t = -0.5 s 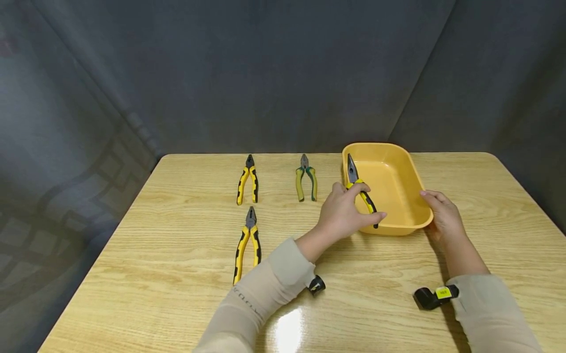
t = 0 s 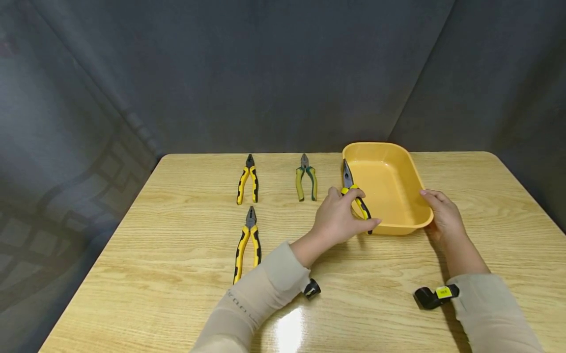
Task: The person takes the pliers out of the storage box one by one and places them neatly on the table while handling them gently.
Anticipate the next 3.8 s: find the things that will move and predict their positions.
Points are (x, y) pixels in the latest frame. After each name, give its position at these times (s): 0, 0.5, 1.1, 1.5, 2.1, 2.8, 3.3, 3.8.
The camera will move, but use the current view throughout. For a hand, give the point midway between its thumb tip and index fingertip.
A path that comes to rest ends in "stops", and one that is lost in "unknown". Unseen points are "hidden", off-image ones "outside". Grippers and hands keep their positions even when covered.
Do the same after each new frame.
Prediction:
yellow and black needle-nose pliers: (351, 192) (343, 195) (335, 202) (330, 207) (322, 212) (315, 220) (311, 224) hidden
left hand: (377, 211) (367, 213) (359, 221) (355, 225) (346, 228) (337, 237) (332, 242) unknown

